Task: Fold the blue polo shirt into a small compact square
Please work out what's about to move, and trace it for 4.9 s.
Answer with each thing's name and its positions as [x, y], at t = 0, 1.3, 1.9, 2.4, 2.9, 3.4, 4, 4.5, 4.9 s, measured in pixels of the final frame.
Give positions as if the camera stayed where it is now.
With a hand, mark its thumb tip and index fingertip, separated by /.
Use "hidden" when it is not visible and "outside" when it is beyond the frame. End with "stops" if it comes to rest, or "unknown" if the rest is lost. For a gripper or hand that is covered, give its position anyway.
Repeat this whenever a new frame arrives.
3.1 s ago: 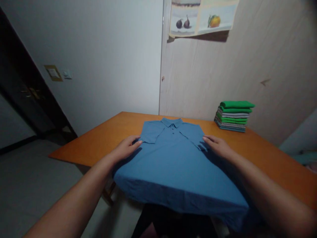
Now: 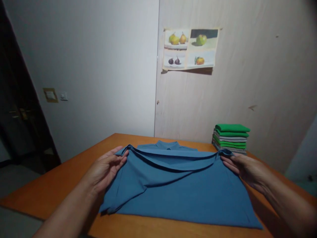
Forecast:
blue polo shirt: [176, 185] [176, 174] [171, 174] [171, 172] [169, 172] [168, 172] [170, 172] [170, 169] [169, 166]
left hand: [122, 160]/[123, 148] [158, 147]/[162, 145] [157, 140]/[159, 140] [163, 142]/[165, 141] [169, 148]/[165, 144] [163, 147]/[156, 143] unknown
right hand: [229, 159]/[226, 151] [192, 148]/[190, 145] [184, 148]/[183, 148] [179, 140]/[178, 142] [169, 149]/[173, 144] [171, 149]/[176, 144] [185, 150]/[192, 147] [186, 151]/[192, 147] unknown

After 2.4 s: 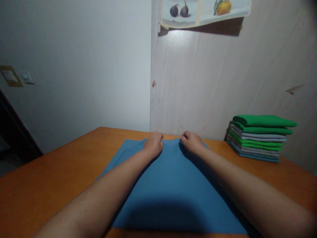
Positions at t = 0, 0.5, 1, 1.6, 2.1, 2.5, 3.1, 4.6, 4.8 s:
blue polo shirt: [171, 182] [168, 182] [167, 181] [170, 179] [169, 176] [168, 175] [171, 173] [171, 173] [175, 174]
left hand: [161, 141]/[163, 139] [168, 149]/[163, 142] [160, 147]/[151, 141] unknown
right hand: [182, 137]/[181, 139] [169, 150]/[174, 141] [171, 149]/[178, 141] [191, 151]/[198, 146] [191, 151]/[198, 146] unknown

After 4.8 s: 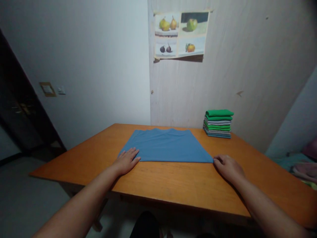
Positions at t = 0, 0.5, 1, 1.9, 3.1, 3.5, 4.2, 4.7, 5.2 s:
blue polo shirt: [166, 145] [165, 145] [164, 145] [159, 144] [184, 138] [187, 138] [172, 117] [172, 155] [172, 155]
left hand: [140, 159]/[139, 151] [140, 159]/[138, 151] [140, 158]/[138, 151] [191, 162]/[189, 151] [184, 84]/[184, 83] [149, 71]/[147, 72] [130, 86]/[129, 88] [131, 155]/[131, 156] [125, 162]/[125, 158]
right hand: [215, 160]/[213, 160] [211, 162]/[209, 159] [210, 163]/[206, 160] [206, 155]/[206, 156] unknown

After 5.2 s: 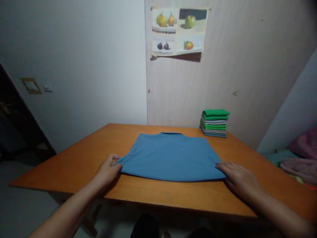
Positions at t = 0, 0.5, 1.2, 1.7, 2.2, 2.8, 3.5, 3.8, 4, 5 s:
blue polo shirt: [171, 157] [175, 163] [171, 162] stops
left hand: [122, 166]/[121, 161] [118, 173]/[118, 169] [155, 177]/[153, 163] [162, 152]/[162, 151] [165, 145]/[164, 144] [167, 141]/[166, 136] [169, 144]/[167, 140] stops
right hand: [227, 176]/[216, 168] [241, 187]/[228, 177] [192, 176]/[192, 164] [179, 150]/[180, 144] [166, 151]/[169, 144] [166, 151]/[170, 144] [171, 140]/[176, 136] [172, 141]/[176, 138] [176, 142]/[181, 138] [176, 142]/[179, 136]

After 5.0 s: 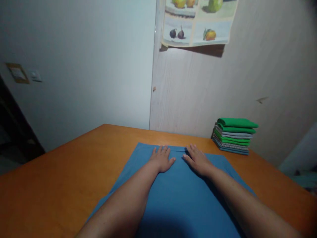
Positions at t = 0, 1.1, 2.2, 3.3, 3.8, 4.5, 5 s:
blue polo shirt: [177, 188] [177, 188] [177, 188] [186, 193] [186, 191] [185, 189] [190, 196]
left hand: [176, 158]/[170, 150] [150, 162]/[147, 152] [153, 195]/[151, 173] [103, 231]/[111, 227] [110, 225]/[109, 228] [109, 218]/[113, 217] [108, 214]/[108, 215]

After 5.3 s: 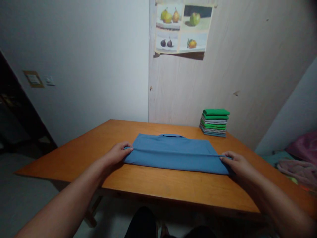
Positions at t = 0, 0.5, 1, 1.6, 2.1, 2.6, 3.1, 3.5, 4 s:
left hand: [134, 150]/[132, 152] [132, 147]/[132, 147] [130, 148]/[130, 148] [161, 160]/[160, 151] unknown
right hand: [220, 158]/[222, 160] [219, 157]/[219, 159] [218, 156]/[220, 158] [184, 163]/[184, 154] [225, 155]/[222, 155] unknown

